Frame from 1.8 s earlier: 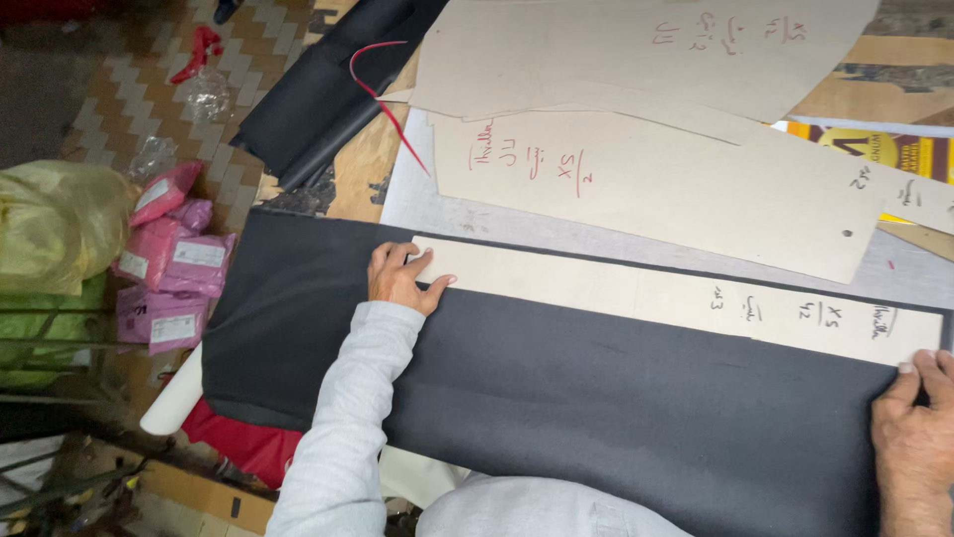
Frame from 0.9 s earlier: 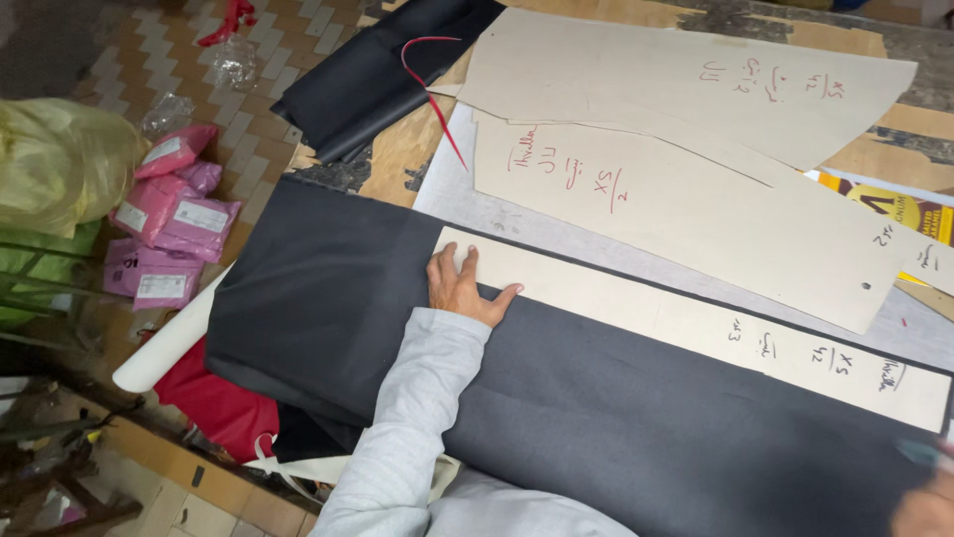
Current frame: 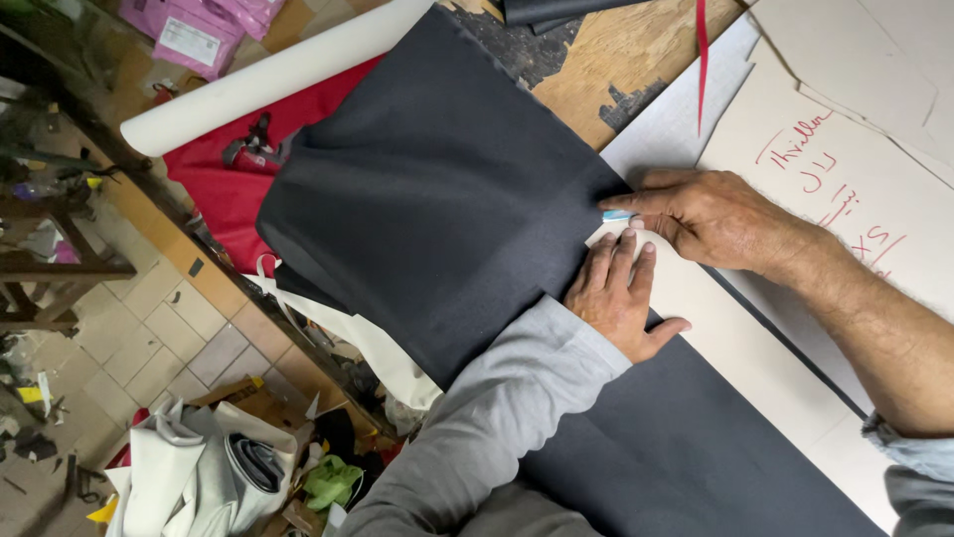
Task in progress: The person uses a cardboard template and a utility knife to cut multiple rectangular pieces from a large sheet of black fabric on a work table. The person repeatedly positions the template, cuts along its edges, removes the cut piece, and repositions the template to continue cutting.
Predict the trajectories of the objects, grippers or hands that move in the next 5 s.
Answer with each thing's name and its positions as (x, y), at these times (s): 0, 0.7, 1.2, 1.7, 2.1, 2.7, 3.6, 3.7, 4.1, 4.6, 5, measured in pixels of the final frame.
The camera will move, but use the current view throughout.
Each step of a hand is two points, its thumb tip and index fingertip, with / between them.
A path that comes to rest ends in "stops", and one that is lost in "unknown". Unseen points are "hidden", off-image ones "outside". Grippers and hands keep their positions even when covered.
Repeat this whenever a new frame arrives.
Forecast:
teal utility knife: (623, 215) (697, 182) (700, 272) (691, 267) (672, 204) (609, 228) (655, 216) (655, 215) (742, 299) (874, 430) (885, 447)
left hand: (684, 328)/(646, 248) (683, 325)/(645, 246) (675, 327)/(646, 247) (681, 327)/(645, 246) (685, 327)/(644, 249) (685, 324)/(644, 247) (674, 321)/(646, 242) (676, 317)/(646, 242) (684, 329)/(647, 244) (691, 337)/(668, 265) (792, 450)/(832, 442)
right hand: (658, 224)/(611, 209) (695, 177)/(669, 165) (720, 294)/(694, 253) (719, 298)/(693, 245) (673, 223)/(647, 196) (624, 232)/(605, 227) (665, 221)/(660, 211) (662, 225)/(657, 212) (747, 308)/(738, 294) (878, 431)/(867, 425) (891, 462)/(882, 440)

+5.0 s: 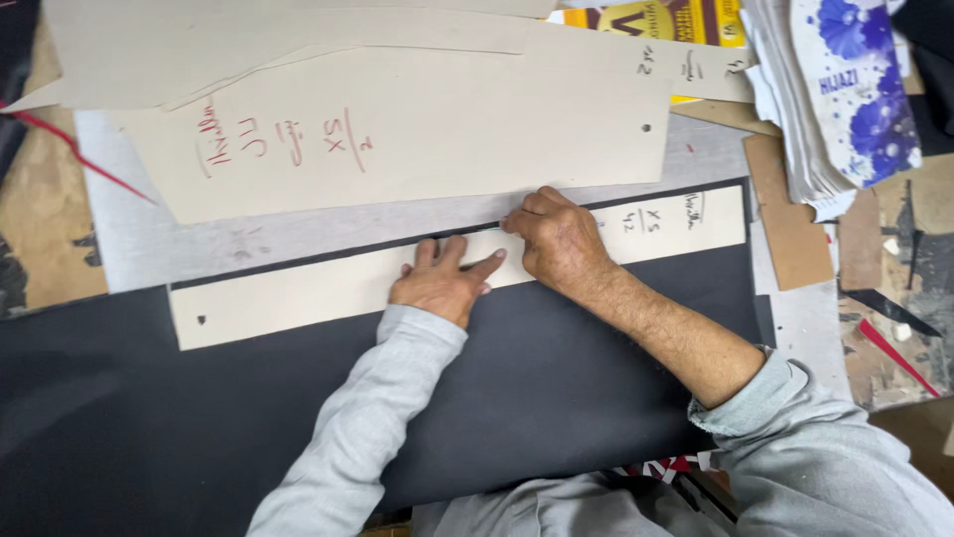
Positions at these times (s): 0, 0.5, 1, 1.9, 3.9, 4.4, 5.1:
teal utility knife: (522, 225) (678, 198) (776, 178) (743, 216) hidden hidden hidden
left hand: (483, 293)/(501, 257) (481, 293)/(494, 261) (483, 289)/(494, 262) (645, 236)/(709, 204) (216, 337)/(211, 316) (223, 340)/(224, 304) (227, 306)/(270, 280)
right hand: (537, 227)/(513, 224) (689, 197)/(664, 194) (779, 178)/(767, 174) (737, 224)/(742, 197) unknown

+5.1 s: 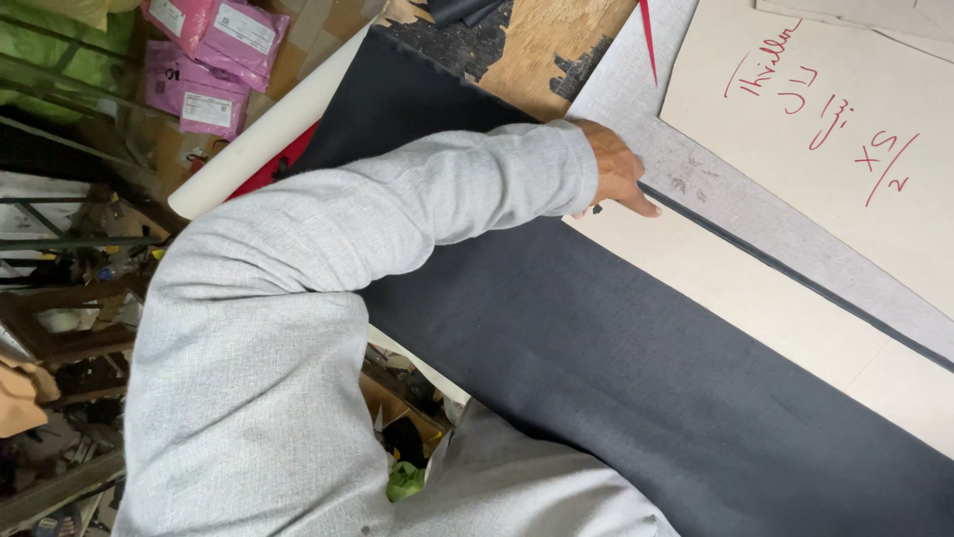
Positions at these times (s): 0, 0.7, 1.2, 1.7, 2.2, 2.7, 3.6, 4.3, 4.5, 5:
long narrow cardboard template: (820, 331) (820, 331) (820, 331) (820, 331) (820, 331) (820, 331) (859, 390) (809, 472) stops
teal utility knife: hidden (618, 254) (679, 292) (798, 368) (838, 401) outside outside outside outside outside
left hand: (609, 210)/(652, 215) (657, 227)/(620, 200) (646, 225)/(619, 206) (712, 258)/(721, 264) (869, 377)/(793, 320) (892, 373)/(802, 339) (798, 368)/(864, 367) (660, 439)/(683, 392) (675, 451)/(694, 398) (747, 518)/(763, 417)
right hand: (882, 415)/(874, 378) (593, 242)/(585, 231) (653, 286)/(633, 258) (763, 362)/(747, 330) (800, 387)/(795, 358) outside outside outside outside outside

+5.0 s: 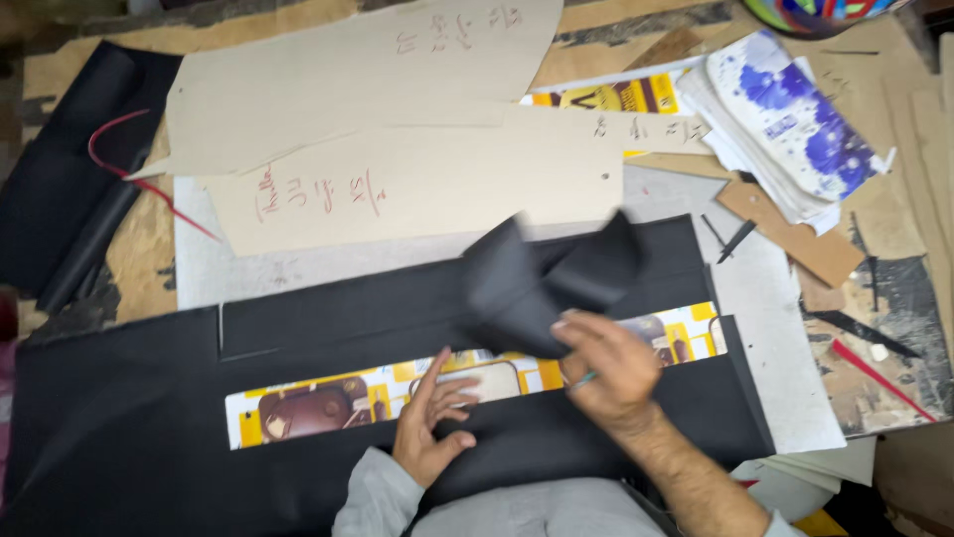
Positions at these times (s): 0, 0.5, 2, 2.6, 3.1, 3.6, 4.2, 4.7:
teal utility knife: (584, 379) (546, 285) (709, 243) (708, 235) (561, 278) (486, 293) (497, 333) (580, 271)
black fabric strip: (544, 291) (470, 342) (444, 287) (448, 293) (391, 290) (326, 321) (297, 281) (352, 275)
black fabric strip: (455, 292) (455, 292) hidden hidden (381, 293) (312, 309) (281, 286) (338, 283)
thin black fabric trimmings: hidden hidden hidden hidden (571, 225) (302, 259) (220, 261) (228, 256)
left hand: (470, 438)/(445, 365) (434, 388)/(430, 363) (220, 322)/(205, 307) (236, 326)/(222, 321) (278, 350)/(241, 326) (271, 355)/(227, 324) (385, 369)/(320, 297) (380, 289)/(382, 270)
right hand: (591, 343)/(577, 328) (519, 302)/(544, 271) (675, 228)/(692, 230) (677, 241)/(710, 238) (539, 252)/(543, 260) (460, 289)/(463, 281) (505, 311)/(446, 275) (530, 280)/(498, 253)

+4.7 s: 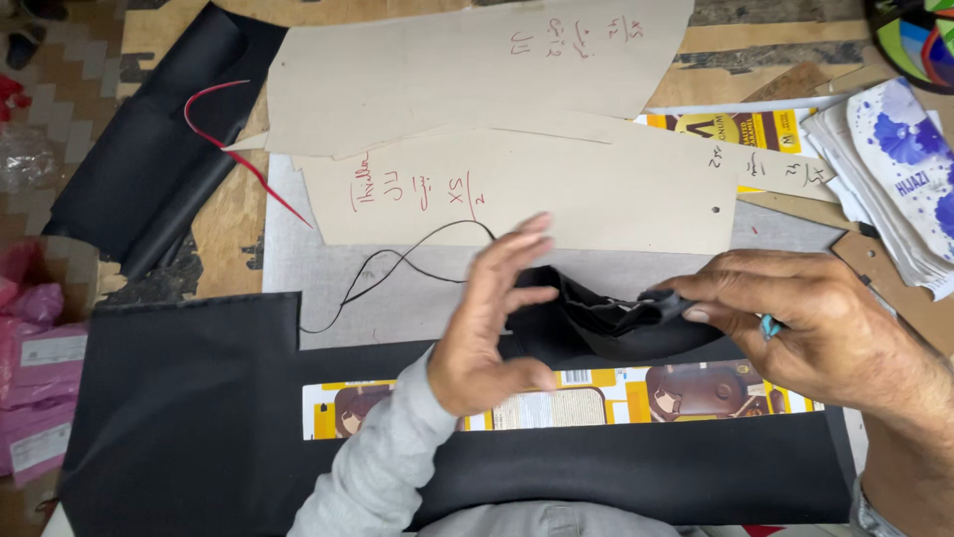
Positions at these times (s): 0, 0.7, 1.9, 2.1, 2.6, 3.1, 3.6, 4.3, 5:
long narrow cardboard template: (566, 400) (566, 400) (566, 400) (566, 400) (566, 400) (594, 413) (605, 373) outside outside
teal utility knife: (771, 325) hidden outside (781, 141) (689, 389) (685, 397) (744, 394) outside outside
black fabric strip: (619, 321) (711, 280) outside (783, 36) (799, 74) stops
black fabric strip: (619, 331) (712, 298) outside (781, 37) (804, 79) stops
thin black fabric trimmings: (410, 264) (403, 267) (392, 266) stops
left hand: (536, 312)/(544, 294) (304, 269)/(309, 259) (417, 292)/(404, 268) (414, 291)/(403, 269) (632, 467)/(614, 391) unknown
right hand: (697, 324)/(668, 291) (794, 235)/(772, 225) outside (797, 139)/(765, 118) (669, 402)/(668, 340) (674, 417)/(671, 368) (727, 394)/(732, 366) outside (835, 298)/(855, 281)

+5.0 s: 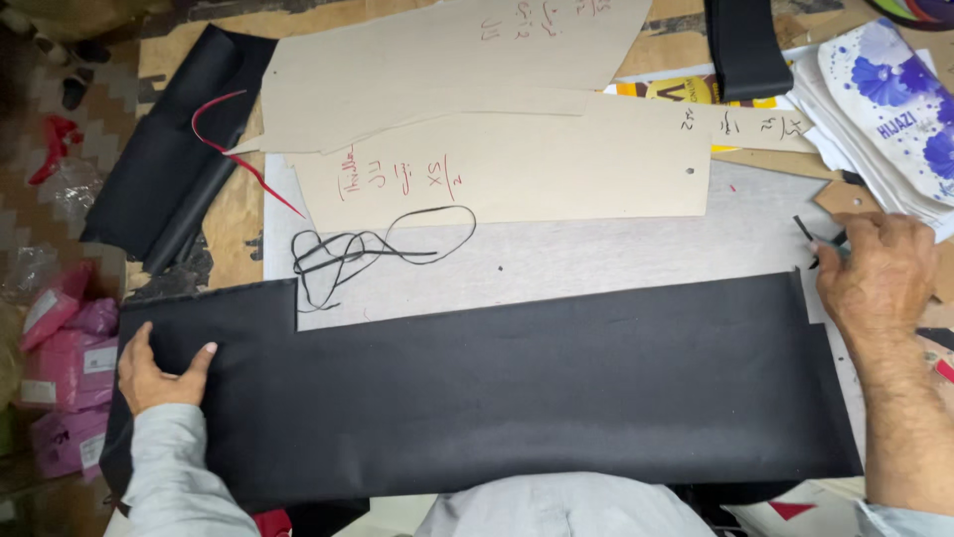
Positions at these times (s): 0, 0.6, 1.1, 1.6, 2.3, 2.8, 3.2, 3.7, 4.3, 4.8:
teal utility knife: outside (852, 255) stops
large black fabric sheet: (477, 395) (461, 378) (459, 369) (453, 377) (472, 385) (487, 383) (482, 375) (475, 380) stops
wide tapered cardboard pattern marked XS/2: (499, 167) (499, 167) (499, 167) (499, 167) (499, 167) (499, 167) (499, 167) (499, 167) (519, 187) (536, 142)
left hand: (212, 338)/(137, 315) (261, 332)/(225, 281) (261, 318)/(242, 275) (267, 294)/(251, 289) (252, 279)/(237, 276) (209, 258)/(198, 253) (276, 246)/(255, 238) (470, 364)/(426, 298) stops
right hand: (817, 251)/(836, 231) (783, 323)/(812, 318) (766, 309)/(794, 310) (769, 313)/(802, 310) (788, 307)/(814, 299) (851, 286)/(845, 284) (810, 275)/(813, 272) (761, 241)/(779, 218) (707, 198)/(718, 167) (758, 250)/(764, 222)

